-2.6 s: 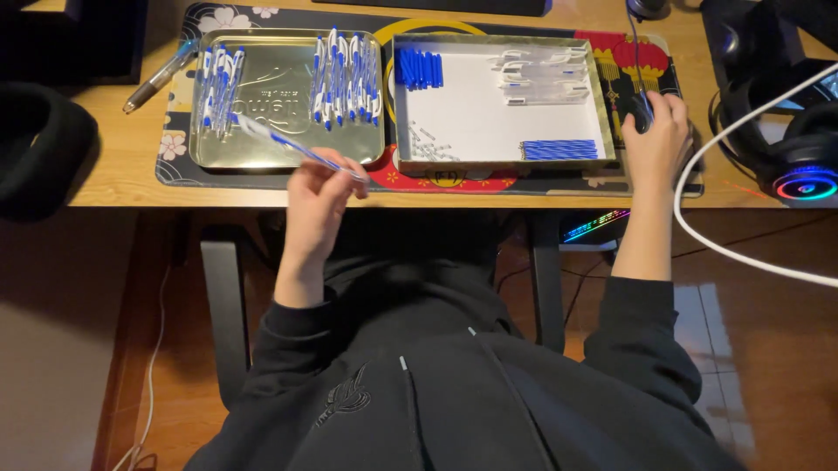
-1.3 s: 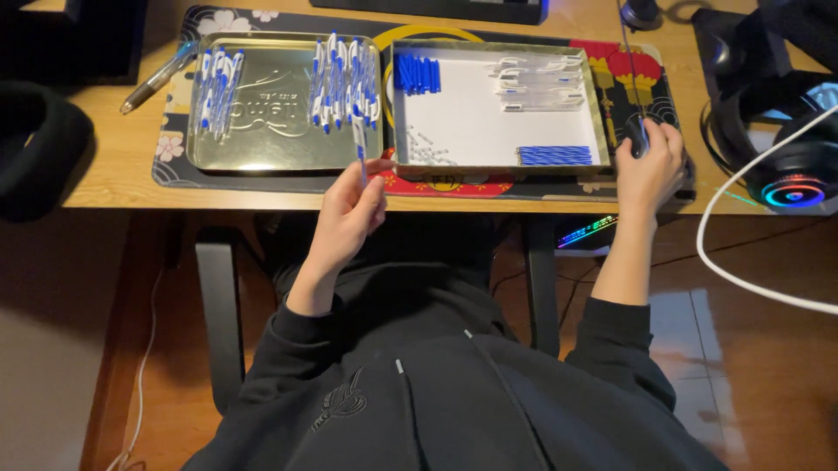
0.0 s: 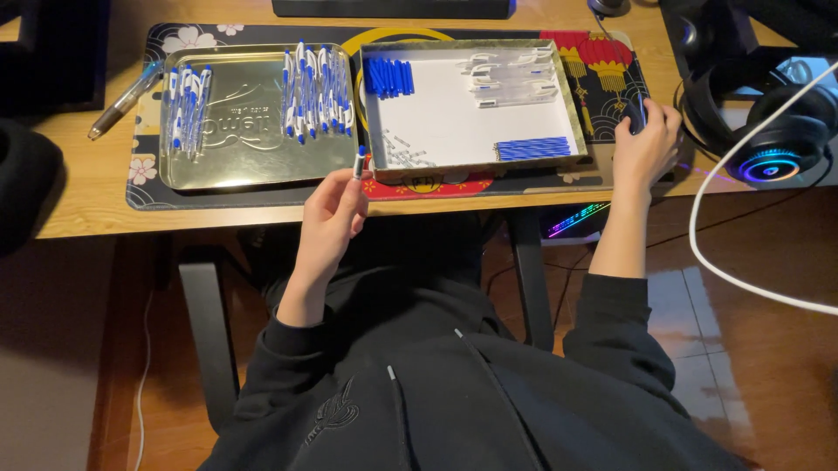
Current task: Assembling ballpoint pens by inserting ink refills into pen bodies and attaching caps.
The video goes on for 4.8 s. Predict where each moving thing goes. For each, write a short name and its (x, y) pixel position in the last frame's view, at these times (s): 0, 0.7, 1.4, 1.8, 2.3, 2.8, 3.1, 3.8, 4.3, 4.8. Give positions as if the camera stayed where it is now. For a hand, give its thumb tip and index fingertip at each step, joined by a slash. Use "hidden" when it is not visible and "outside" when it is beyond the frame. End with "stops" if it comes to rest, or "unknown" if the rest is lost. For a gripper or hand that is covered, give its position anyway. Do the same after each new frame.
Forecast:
clear pen barrel with white clip: (357, 170) (353, 176) (370, 177) (380, 199) (370, 193) (378, 189) (373, 187) (380, 194) (388, 204) (393, 205)
thin blue ink refill: (643, 111) (626, 98) (659, 151) (535, 171) (457, 200) (429, 205) (425, 222) (432, 201) (443, 195) (467, 161)
blue pen plunger: (361, 150) (357, 151) (373, 162) (389, 160) (363, 151) (351, 167) (346, 168) (349, 175) (372, 182) (389, 183)
left hand: (355, 179)/(370, 174) (341, 175)/(370, 183) (366, 183)/(369, 189) (383, 190)/(389, 180) (370, 184)/(374, 169) (384, 189)/(382, 175) (381, 188)/(377, 175) (388, 197)/(384, 181) (394, 202)/(392, 189) (400, 205)/(395, 192)
right hand: (627, 122)/(645, 105) (620, 105)/(630, 84) (676, 125)/(647, 105) (513, 138)/(474, 157) (403, 188)/(394, 178) (387, 196)/(383, 189) (386, 196)/(380, 191) (388, 195)/(386, 186) (391, 196)/(387, 187) (441, 171)/(423, 159)

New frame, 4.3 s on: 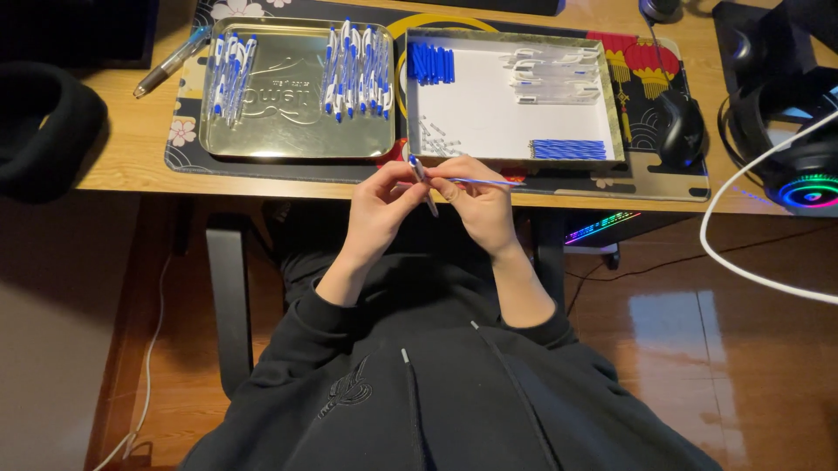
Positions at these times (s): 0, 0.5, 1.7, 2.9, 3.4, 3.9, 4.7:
clear pen barrel with white clip: (424, 186) (427, 188) (444, 192) (436, 194) (403, 160) (441, 124) (550, 16)
thin blue ink refill: (482, 182) (509, 150) (484, 57) (478, 64) (462, 172) hidden hidden
blue pen plunger: (412, 161) (428, 165) (459, 55) (452, 64) (452, 64) (452, 64) hidden
thin blue ink refill: hidden hidden hidden hidden hidden (430, 161) (450, 138)
left hand: (429, 185)/(429, 171) (435, 189)/(430, 175) (443, 194)/(449, 192) (433, 191)/(434, 183) (379, 156)/(370, 132) (422, 176)/(429, 172) (432, 182)/(439, 186)
right hand: (429, 177)/(427, 168) (482, 157)/(464, 144) (473, 71)/(469, 46) (453, 77)/(462, 105) (437, 191)/(427, 183) (428, 147)/(428, 138) (554, 42)/(554, 25)

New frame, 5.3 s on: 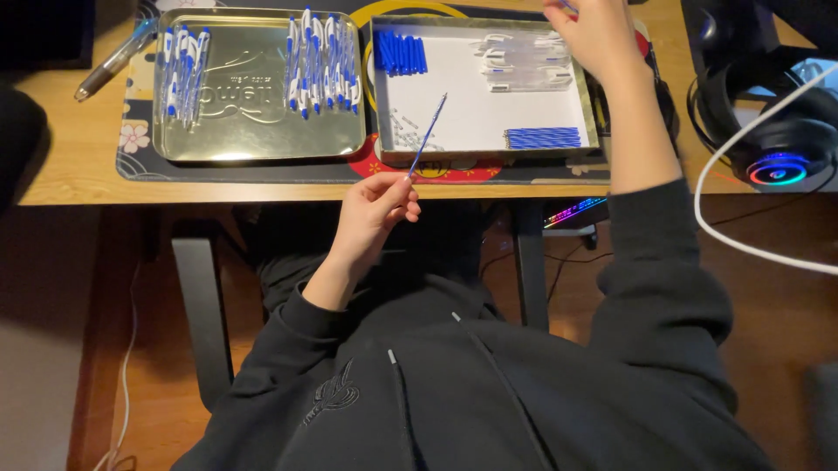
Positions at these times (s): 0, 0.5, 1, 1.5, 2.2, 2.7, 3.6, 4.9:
thin blue ink refill: hidden (499, 86) (404, 77) (393, 81) (444, 120) (560, 84) (545, 93) (566, 134)
thin blue ink refill: (427, 135) (431, 140) (482, 208) (483, 206) (400, 143) (536, 87) (536, 128) hidden
small metal spring: (441, 102) (445, 108) (391, 101) (385, 107) hidden hidden hidden hidden
clear pen barrel with white clip: hidden hidden hidden hidden hidden hidden (297, 66) (260, 63)
left hand: (410, 180)/(415, 186) (412, 186)/(420, 190) (444, 225)/(447, 230) (443, 224)/(446, 230) (399, 177)/(410, 171) (400, 178)/(406, 160) (350, 157)/(352, 135) (240, 99)/(245, 105)
right hand: (548, 14)/(546, 6) (444, 121)/(434, 119) (394, 96)/(395, 104) (387, 104)/(388, 108) (403, 140)/(397, 136) (541, 95)/(544, 96) (529, 100)/(532, 117) (562, 123)/(525, 143)

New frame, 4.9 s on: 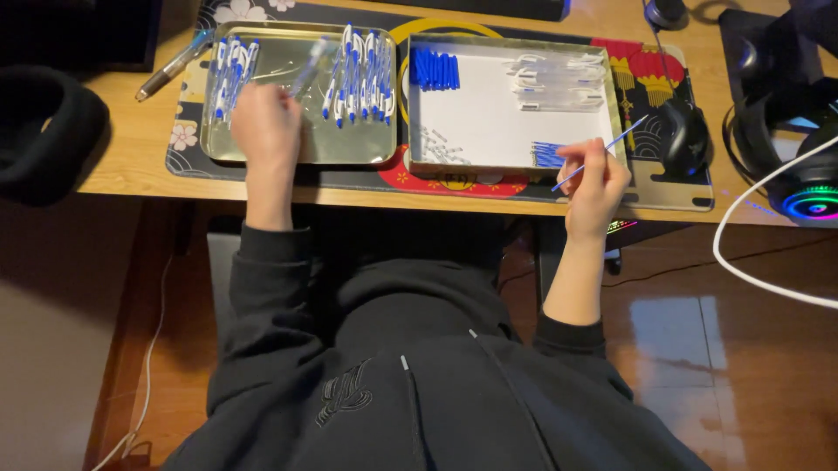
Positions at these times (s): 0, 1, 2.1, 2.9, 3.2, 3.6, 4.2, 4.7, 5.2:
thin blue ink refill: (600, 153) (499, 168) (510, 180) (479, 223) (477, 222) (491, 215) (500, 190) (476, 187) (515, 184)
clear pen barrel with white clip: (305, 72) (464, 229) (435, 184) (418, 180) (422, 182) (435, 196) (436, 200) (438, 196) (448, 204)
blue pen plunger: (325, 42) hidden (443, 163) (392, 152) (398, 157) (409, 161) (412, 171) (446, 178) (470, 189)
left hand: (284, 104)/(287, 110) (460, 224)/(464, 205) (430, 186)/(442, 180) (418, 178)/(415, 165) (425, 183)/(421, 169) (435, 190)/(427, 170) (439, 195)/(432, 184) (450, 205)/(432, 194) (459, 215)/(446, 203)
right hand: (596, 141)/(557, 159) (477, 179)/(463, 193) (498, 166)/(470, 169) (438, 202)/(431, 195) (439, 201)/(430, 193) (447, 197)/(438, 192) (478, 183)/(456, 191) (449, 187)/(440, 172) (471, 186)/(468, 177)

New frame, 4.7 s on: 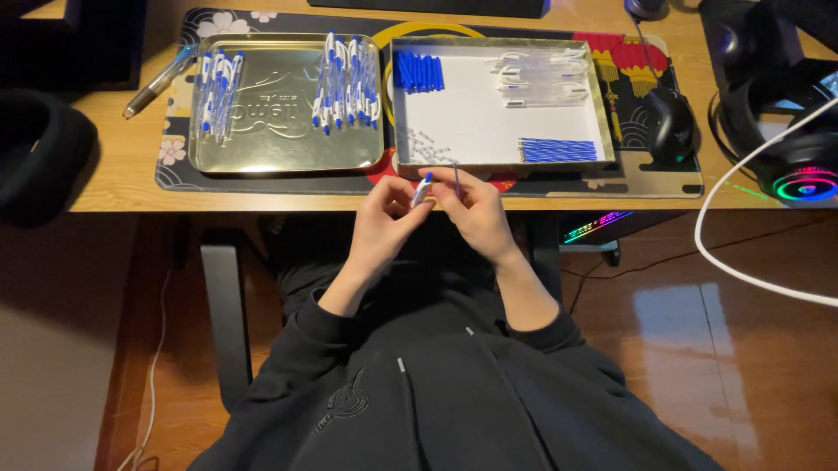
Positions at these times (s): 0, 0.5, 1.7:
thin blue ink refill: (457, 183) (496, 179) (467, 186)
clear pen barrel with white clip: (420, 195) (431, 202) (385, 185)
blue pen plunger: (428, 177) (451, 186) (420, 198)
left hand: (434, 203)/(416, 193) (443, 213)/(430, 201) (414, 192)/(414, 188)
right hand: (430, 185)/(420, 171) (453, 182)/(449, 174) (433, 199)/(428, 197)

